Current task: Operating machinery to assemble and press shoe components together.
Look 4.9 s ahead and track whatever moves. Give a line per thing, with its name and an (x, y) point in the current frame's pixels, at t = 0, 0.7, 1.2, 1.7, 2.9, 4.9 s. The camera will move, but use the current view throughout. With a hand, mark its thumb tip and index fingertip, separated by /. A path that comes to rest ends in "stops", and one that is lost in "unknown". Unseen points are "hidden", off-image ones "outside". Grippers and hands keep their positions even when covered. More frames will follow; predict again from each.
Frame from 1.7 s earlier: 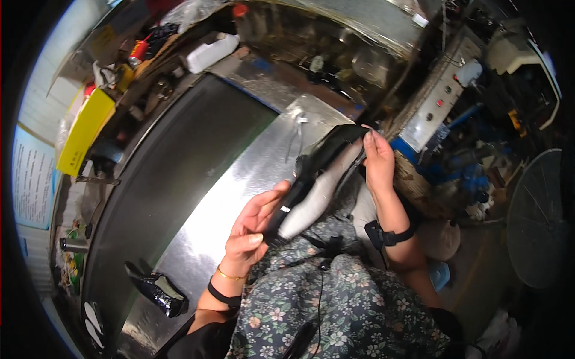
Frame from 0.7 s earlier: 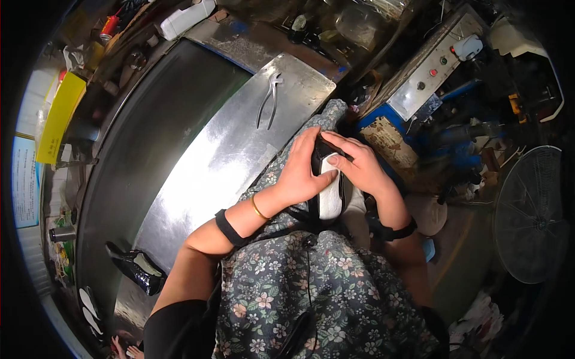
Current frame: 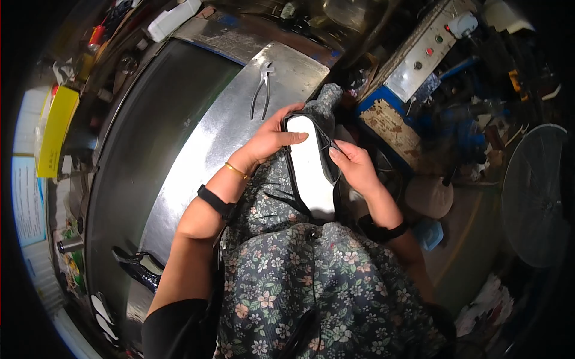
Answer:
black patent loafer on a last: (311, 167) (313, 171) (312, 165) (295, 165) (400, 104) hidden
left hand: (308, 135)/(306, 108) (312, 147)/(308, 125) (289, 124)/(301, 131) (278, 164)/(272, 150) (305, 160)/(297, 132) (132, 253)/(124, 261)
right hand: (330, 150)/(323, 143) (315, 155)/(319, 156) (315, 149)/(324, 135) (299, 161)/(315, 141) (398, 157)/(406, 122) (462, 89)/(463, 81)

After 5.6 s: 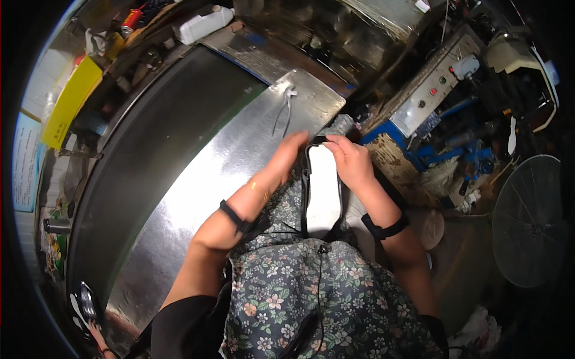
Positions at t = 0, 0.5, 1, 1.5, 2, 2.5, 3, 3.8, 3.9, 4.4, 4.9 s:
black patent loafer on a last: (510, 136) (510, 136) (510, 136) (510, 136) (510, 136) (510, 136) (510, 136) (486, 134) (526, 171) (443, 130) (341, 199)
black patent loafer on a last: (322, 188) (337, 186) (331, 189) (332, 191) (320, 185) (316, 182) (311, 191) (246, 142) (269, 142) (253, 148) (253, 148)
left hand: (307, 134)/(312, 133) (333, 137)/(342, 147) (328, 148)/(323, 137) (332, 160)/(327, 144) (298, 143)/(296, 154) (306, 173)/(292, 160) (315, 130)/(307, 145) (256, 196)/(239, 164) (276, 196)/(271, 168) (338, 170)/(341, 167) (345, 162)/(333, 172)
right hand: (329, 144)/(331, 136) (339, 152)/(340, 142) (346, 180)/(337, 188) (331, 170)/(333, 182) (326, 171)/(327, 164) (321, 179)/(331, 166) (321, 125)/(323, 131) (481, 126)/(490, 116) (520, 165)/(530, 159) (431, 175)/(458, 154) (353, 191)/(338, 163)

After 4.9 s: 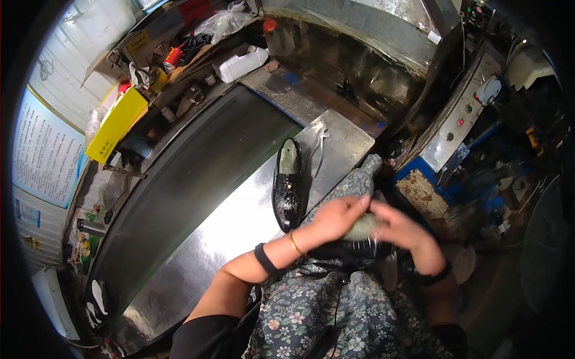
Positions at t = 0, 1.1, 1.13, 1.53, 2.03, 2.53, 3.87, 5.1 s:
black patent loafer on a last: (358, 237) (327, 77) stops
black patent loafer on a last: (287, 184) (364, 174) (384, 172) (534, 181) (532, 170) (532, 170) (540, 156) (538, 150)
left hand: (367, 202)/(358, 211) (342, 196)/(337, 175) (344, 206)/(342, 181) (316, 228)/(318, 216) (322, 226)/(323, 217) (323, 228)/(324, 219) (320, 223)/(320, 220) (328, 228)/(328, 220)
right hand: (370, 230)/(362, 202) (369, 208)/(370, 177) (389, 209)/(393, 176) (518, 206)/(536, 185) (514, 187)/(527, 171) (513, 180)/(525, 169) (523, 162)/(533, 152) (529, 153)/(540, 147)

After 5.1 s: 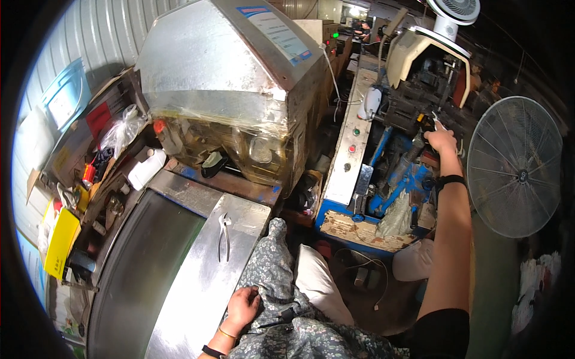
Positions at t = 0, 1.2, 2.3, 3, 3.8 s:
black patent loafer on a last: (434, 128) (382, 193) (316, 299) (225, 186) (225, 186)
left hand: (259, 298)/(256, 292) (280, 280)/(281, 270) (314, 289)/(313, 269) (211, 330)/(206, 323) (162, 352)/(160, 353)
right hand: (428, 136)/(439, 122) (370, 235)/(398, 209) (330, 286)/(316, 278) (241, 197)/(241, 191) (287, 267)/(282, 260)

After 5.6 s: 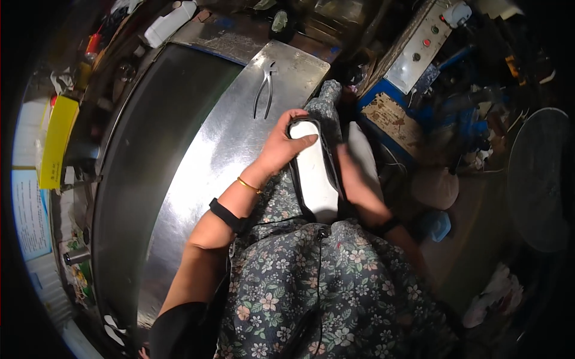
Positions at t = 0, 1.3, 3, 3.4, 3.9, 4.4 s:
black patent loafer on a last: (315, 169) (305, 164) (519, 101) (510, 90) (512, 91) (513, 76)
left hand: (313, 135)/(306, 114) (287, 152)/(277, 142) (310, 187)/(314, 174) (309, 184)/(312, 172) stops
right hand: (339, 145)/(320, 157) (303, 160)/(318, 138) (511, 108)/(519, 103) (491, 99)/(504, 90) (495, 98)/(510, 88) (499, 82)/(511, 75)

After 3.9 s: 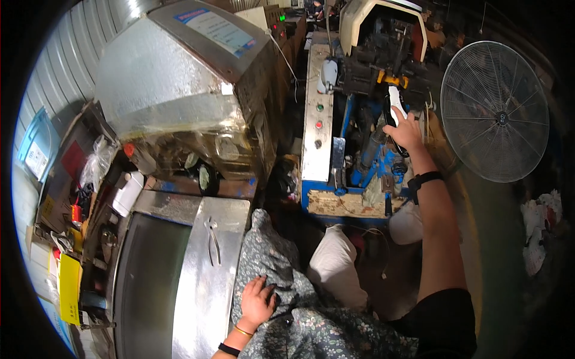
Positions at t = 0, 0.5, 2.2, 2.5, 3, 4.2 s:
black patent loafer on a last: (394, 108) (389, 92) (392, 88) (394, 88) (393, 88) (264, 279)
left hand: (274, 296)/(272, 288) (273, 298)/(272, 289) (274, 299)/(272, 291) (274, 297)/(273, 288) (275, 296)/(273, 288) (249, 256)/(262, 260)
right hand: (388, 127)/(395, 104) (384, 109)/(391, 89) (387, 95)/(399, 76) (388, 94)/(399, 77) (388, 102)/(401, 84) (284, 250)/(266, 253)

